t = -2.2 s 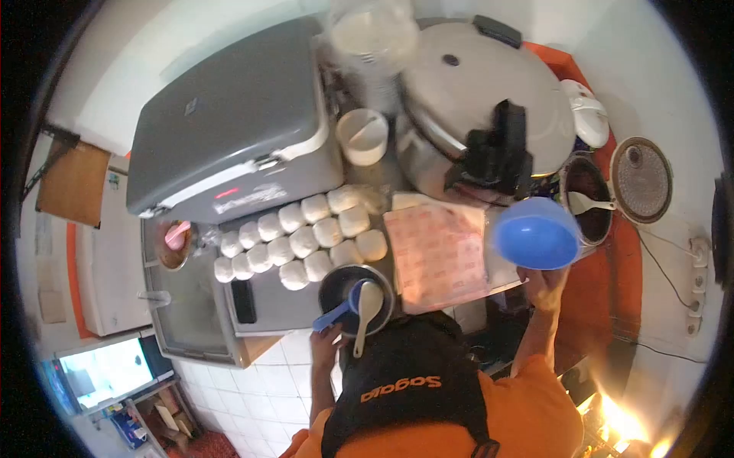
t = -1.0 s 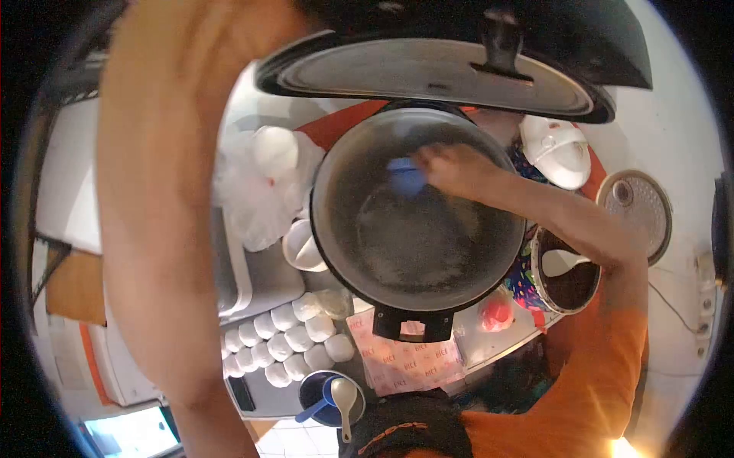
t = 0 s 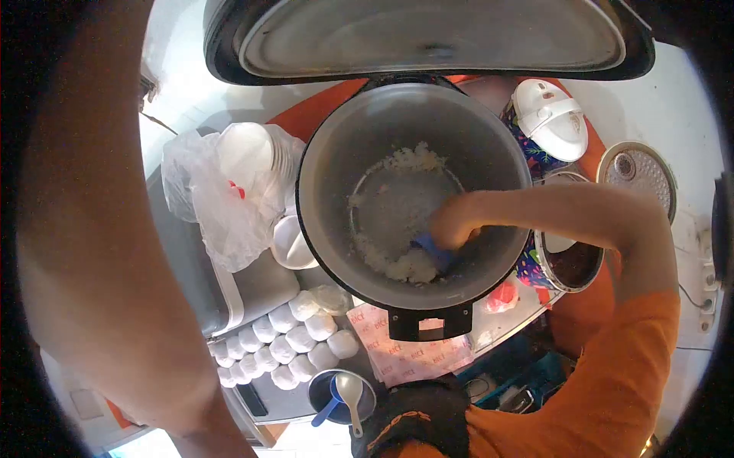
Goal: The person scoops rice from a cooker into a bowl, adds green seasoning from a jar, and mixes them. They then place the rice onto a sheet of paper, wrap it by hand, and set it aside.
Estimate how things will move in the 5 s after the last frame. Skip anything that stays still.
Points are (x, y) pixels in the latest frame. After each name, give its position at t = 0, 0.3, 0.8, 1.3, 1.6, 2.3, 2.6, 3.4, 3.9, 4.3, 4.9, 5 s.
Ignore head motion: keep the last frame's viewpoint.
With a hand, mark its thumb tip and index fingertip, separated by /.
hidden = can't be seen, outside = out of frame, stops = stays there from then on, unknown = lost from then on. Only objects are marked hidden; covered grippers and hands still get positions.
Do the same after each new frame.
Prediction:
blue plastic rice scoop: (434, 248) (382, 252) (385, 306) (388, 371) (336, 390) (350, 290) (362, 212) (449, 211) (359, 200) (371, 220) (389, 211) (400, 242)
large rice cooker lid: (430, 34) (455, 36) (454, 99) (449, 160) (439, 164) (429, 69) (420, 18) (397, 37) (399, 39) (390, 44) (380, 49) (381, 55)
right hand: (450, 244)/(462, 243) (409, 256)/(406, 248) unknown

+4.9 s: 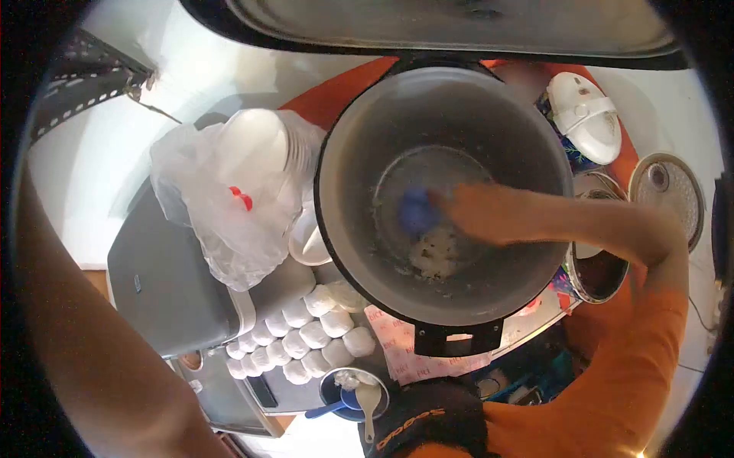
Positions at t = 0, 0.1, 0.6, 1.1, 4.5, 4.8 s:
blue plastic rice scoop: (419, 211) (430, 246) (461, 210) (431, 251) (504, 290) (504, 290)
large rice cooker lid: (442, 21) (444, 26) (445, 39) (448, 34) (490, 90) (404, 76)
left hand: (555, 29)/(407, 34) (453, 34)/(394, 35) (351, 78)/(373, 53) (177, 229)/(339, 67) outside (300, 422)/(270, 406)
right hand: (464, 212)/(440, 194) (476, 230)/(454, 217) (506, 221)/(492, 208) (452, 247)/(462, 244) (493, 335)/(504, 318) (398, 409)/(392, 397)

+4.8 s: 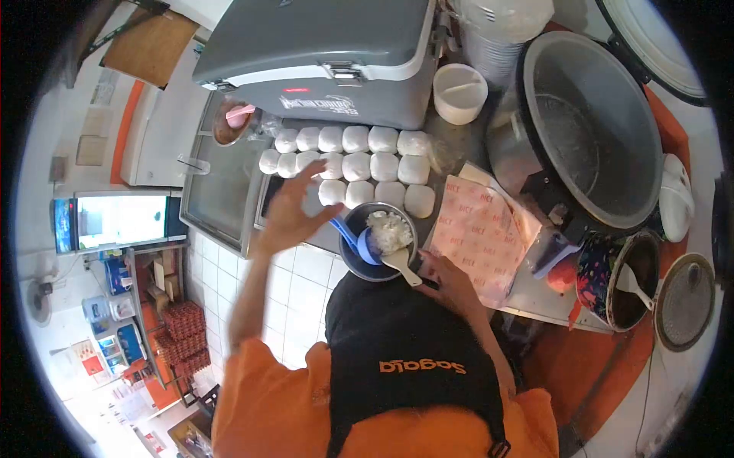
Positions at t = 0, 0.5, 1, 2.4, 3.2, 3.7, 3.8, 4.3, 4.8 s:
blue plastic rice scoop: (361, 242) (329, 236) (343, 238) (369, 245) (358, 227) stops
white rice paddle: (400, 264) (382, 252) (380, 258) (393, 260) (366, 275) hidden hidden hidden hidden
left hand: (338, 214)/(325, 174) (310, 243)/(309, 228) (318, 245)/(327, 236) (351, 239)/(363, 237) (350, 221)/(360, 201) (351, 332)/(358, 327) (350, 350)/(360, 348) (310, 349)/(320, 343) (293, 382)/(306, 374)
right hand: (424, 278)/(426, 264) (381, 255)/(389, 249) (380, 256)/(385, 257) (386, 262)/(393, 264) (348, 296)/(380, 311) (329, 414)/(333, 411) (334, 422)/(337, 420) (393, 436)/(398, 437) (338, 436)/(346, 447)

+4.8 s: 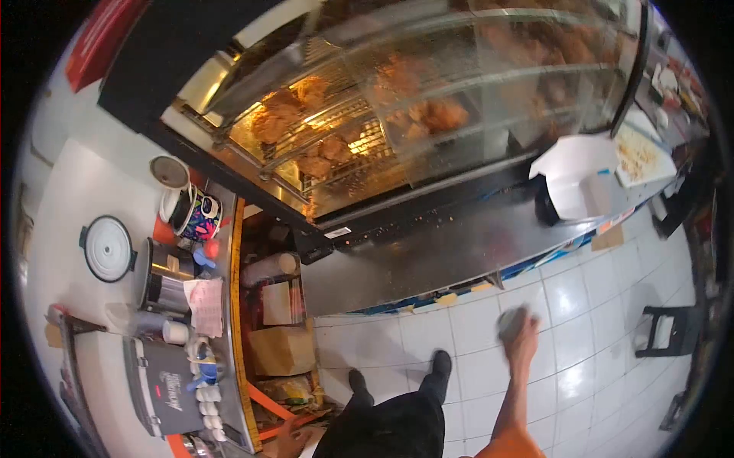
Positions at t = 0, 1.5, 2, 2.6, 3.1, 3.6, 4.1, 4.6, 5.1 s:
white rice paddle: hidden hidden (207, 360) (207, 360) (207, 360) (209, 365) (177, 348) (163, 358) (165, 359)
jar of green seasoning: (513, 327) (178, 371) (186, 386) (168, 373) (176, 386) (181, 388) (179, 386) (170, 372) (171, 375)
round translucent jar lid: (512, 324) (175, 369) (173, 385) (157, 371) (164, 335) stops
left hand: (310, 433)/(299, 416) (194, 384)/(168, 357) (200, 391)/(189, 377) (178, 375)/(172, 372) (180, 390)/(173, 377) (185, 382)/(176, 390) (184, 379)/(173, 389) (177, 375)/(164, 369) (177, 383)/(165, 367)
right hand: (501, 336)/(517, 307) (212, 222)/(264, 188) (182, 395)/(173, 376) (163, 368)/(160, 375) (174, 335)/(164, 337) (202, 366)/(195, 363) (166, 348)/(167, 347) (155, 358)/(151, 361) (156, 354)/(152, 360)

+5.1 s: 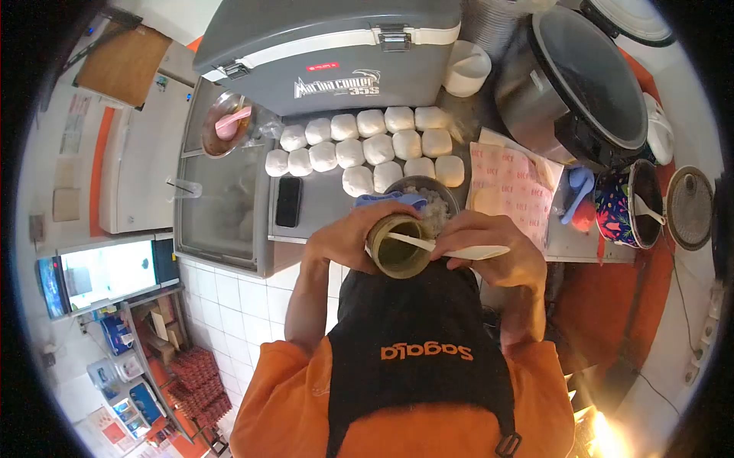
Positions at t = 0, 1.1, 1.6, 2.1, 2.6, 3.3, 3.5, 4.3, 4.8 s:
white rice paddle: (442, 246) (466, 201) (455, 213) (464, 212) (468, 209) (451, 229) (550, 221) (404, 257) (478, 212)
jar of green seasoning: (400, 246) (369, 222) (304, 230) (311, 232) (323, 236) (402, 223) (380, 237) (398, 254) (437, 241)
round translucent jar lid: (489, 203) (489, 203) (489, 203) (489, 203) (489, 203) (489, 203) (489, 203) (392, 254) (438, 240)
left hand: (385, 271)/(417, 215) (372, 257)/(367, 195) (323, 260)/(301, 210) (329, 259)/(308, 212) (341, 263)/(320, 213) (408, 256)/(392, 195) (393, 267)/(375, 210) (395, 280)/(390, 218) (431, 244)/(426, 202)
right hand: (459, 263)/(442, 250) (495, 198)/(487, 193) (474, 215)/(471, 210) (482, 216)/(480, 210) (494, 212)/(489, 206) (483, 245)/(485, 241) (534, 205)/(530, 205) (403, 288)/(374, 234) (453, 220)/(451, 213)

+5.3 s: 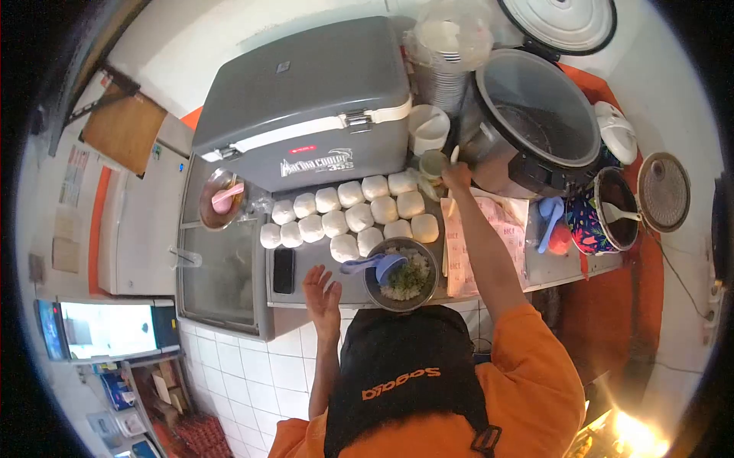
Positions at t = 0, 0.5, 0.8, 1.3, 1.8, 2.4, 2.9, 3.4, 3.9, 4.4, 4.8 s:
blue plastic rice scoop: (381, 266) (371, 271) (379, 283) (366, 243) (364, 256) (365, 259) (368, 261) (369, 262) (373, 264) stops
white rice paddle: (455, 155) (425, 275) (418, 261) (404, 256) (408, 258) (397, 273) (392, 283) (401, 283) (401, 274) (409, 256) (409, 271)
left hand: (340, 284)/(317, 266) (363, 281)/(357, 269) (357, 307)/(354, 298) (371, 273)/(362, 264) (375, 283)/(368, 278) (376, 285)/(370, 285) (377, 286)/(372, 284) (377, 290)/(373, 289) (382, 288)/(377, 287) (383, 291)/(379, 286) (384, 295)/(377, 294)
right hand: (442, 158)/(451, 170) (428, 272)/(428, 268) (435, 280)/(431, 268) (419, 271)/(422, 263) (425, 275)/(425, 264) (416, 283)/(415, 275) (414, 287)/(412, 278) (419, 287)/(417, 278) (421, 280)/(421, 273) (426, 272)/(429, 266) (428, 279)/(426, 273)

